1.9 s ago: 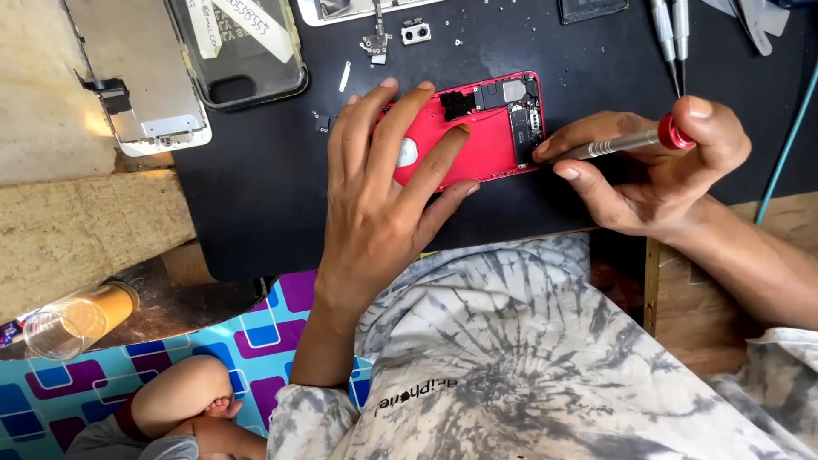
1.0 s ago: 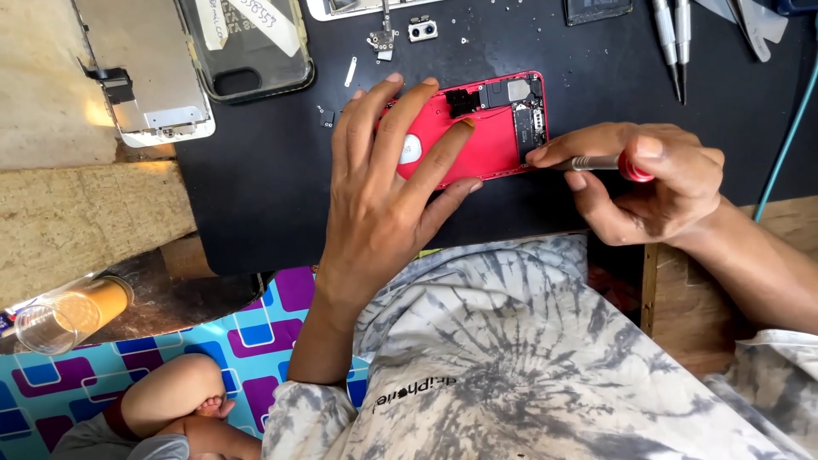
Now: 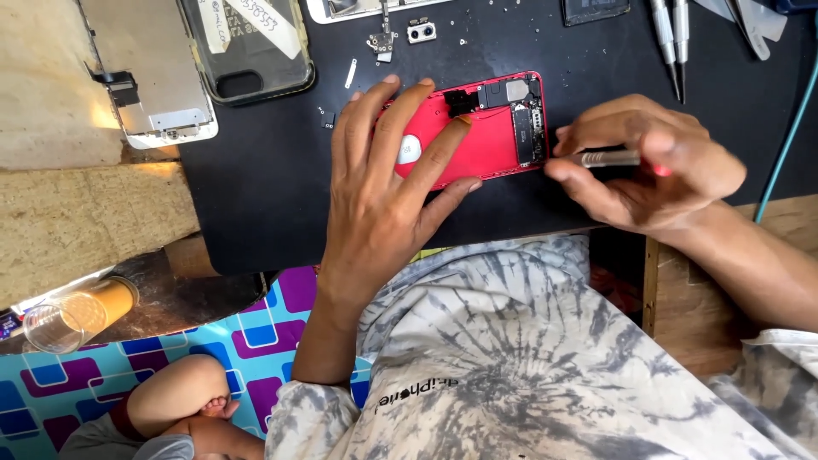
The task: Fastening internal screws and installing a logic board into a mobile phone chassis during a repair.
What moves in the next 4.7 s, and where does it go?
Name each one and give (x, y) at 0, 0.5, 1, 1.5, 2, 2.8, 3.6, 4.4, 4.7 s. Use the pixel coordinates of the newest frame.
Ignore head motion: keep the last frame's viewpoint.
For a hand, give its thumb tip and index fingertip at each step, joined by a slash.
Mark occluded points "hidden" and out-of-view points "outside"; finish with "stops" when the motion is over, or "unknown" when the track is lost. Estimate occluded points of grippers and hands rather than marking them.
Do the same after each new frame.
silver precision screwdriver with red cap: (608, 158) (608, 162) (619, 150) (699, 36) (702, 34) (704, 31) (684, 82) (621, 140) (609, 155)
right hand: (553, 169)/(656, 133) (552, 176)/(656, 142) (572, 157)/(688, 117) (647, 44)/outside (663, 44)/outside (661, 44)/outside (638, 94)/(766, 47) (575, 152)/(698, 115) (561, 161)/(694, 143)

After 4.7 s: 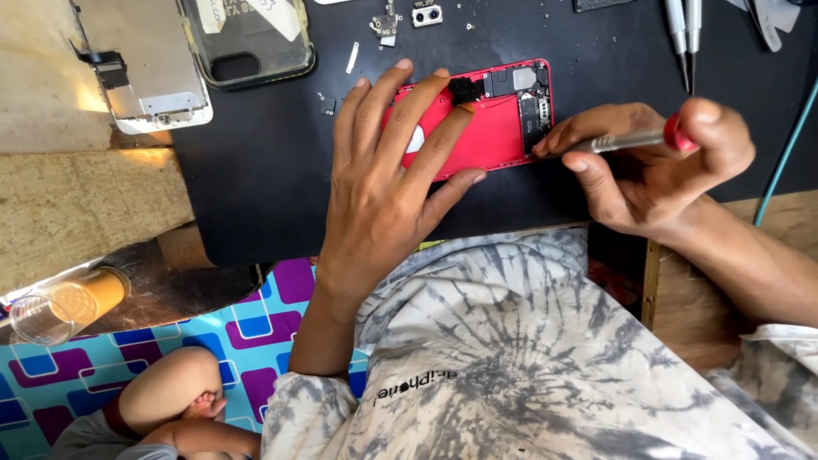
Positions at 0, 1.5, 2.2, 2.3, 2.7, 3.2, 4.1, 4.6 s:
silver precision screwdriver with red cap: (619, 142) (598, 146) (693, 2) outside outside outside (646, 56) (641, 57)
right hand: (567, 149)/(712, 126) (556, 154)/(656, 122) (670, 9)/outside (668, 7)/outside outside outside (590, 61)/(739, 9) (585, 63)/(736, 10)

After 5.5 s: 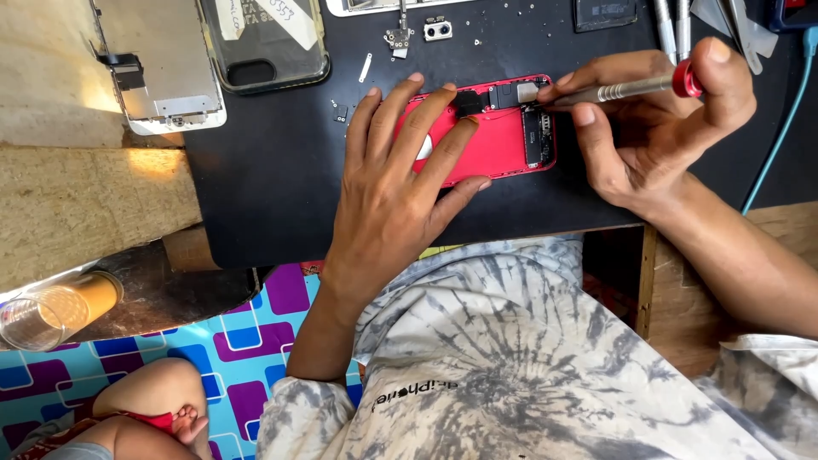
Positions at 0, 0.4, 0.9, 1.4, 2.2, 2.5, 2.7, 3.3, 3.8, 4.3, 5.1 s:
silver precision screwdriver with red cap: (624, 89) (620, 91) (603, 83) (602, 78) (596, 84) (614, 65) (674, 32) (663, 27) (622, 40) (566, 108) (649, 47)
left hand: (483, 177)/(470, 123) (482, 176)/(468, 125) (482, 178)/(468, 124) (487, 180)/(469, 128) (488, 177)/(469, 125) (489, 178)/(471, 119) (491, 179)/(479, 111) (527, 175)/(490, 112) (523, 175)/(490, 113) stops
right hand: (579, 100)/(704, 58) (576, 103)/(700, 59) (564, 95)/(664, 41) (565, 93)/(659, 36) (553, 95)/(655, 46) (561, 82)/(674, 18) (660, 27)/(681, 9) (642, 33)/outside (602, 52)/(602, 20) (586, 108)/(551, 99) (645, 70)/(606, 34)

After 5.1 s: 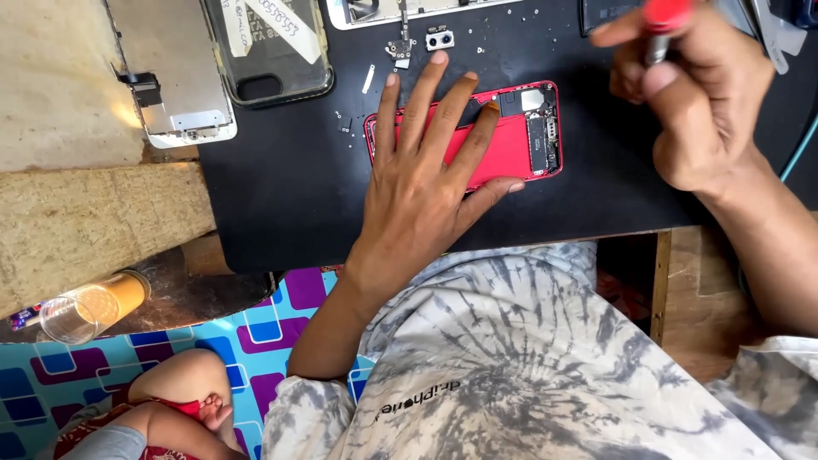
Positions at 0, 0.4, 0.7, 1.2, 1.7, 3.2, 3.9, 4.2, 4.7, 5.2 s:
silver precision screwdriver with red cap: (658, 46) (663, 40) (647, 61) (648, 60) (632, 61) (645, 56) outside outside outside outside
left hand: (524, 177)/(492, 115) (527, 177)/(496, 112) (527, 175)/(494, 112) (528, 175)/(495, 112) (526, 177)/(495, 113) (521, 176)/(491, 112) (526, 176)/(496, 112) (527, 174)/(499, 106) (526, 174)/(503, 103) (526, 170)/(501, 99)
right hand: (654, 70)/(612, 34) (628, 58)/(814, 2) (598, 73)/(720, 18) (601, 72)/(724, 16) (597, 76)/(707, 14) (596, 57)/(756, 8) outside outside outside outside

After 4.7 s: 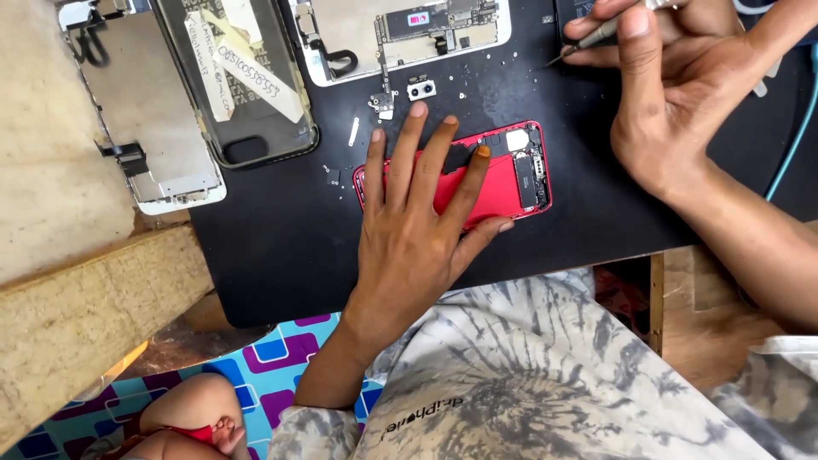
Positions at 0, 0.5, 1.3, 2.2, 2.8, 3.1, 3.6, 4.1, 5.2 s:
silver precision screwdriver with red cap: (634, 15) (657, 0) outside (648, 4) (646, 34) (652, 36) (648, 36) (662, 11) (667, 60)
right hand: (634, 11)/outside (629, 14)/outside (628, 22)/outside (607, 32)/outside (596, 48)/outside (596, 48)/(742, 5) (594, 46)/outside (613, 28)/outside (603, 77)/(798, 4)

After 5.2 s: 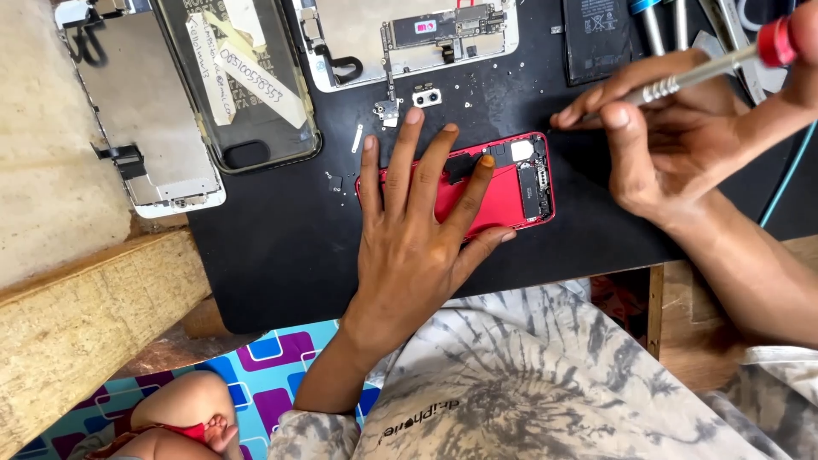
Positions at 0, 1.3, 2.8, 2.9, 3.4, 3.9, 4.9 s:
silver precision screwdriver with red cap: (675, 84) (611, 132) (636, 100) (687, 58) (649, 28) (644, 27) (654, 13)
right hand: (609, 95)/(810, 40) (562, 141)/(684, 128) (584, 102)/(725, 65) (647, 57)/(786, 18) (619, 28)/outside (616, 29)/outside (625, 11)/outside

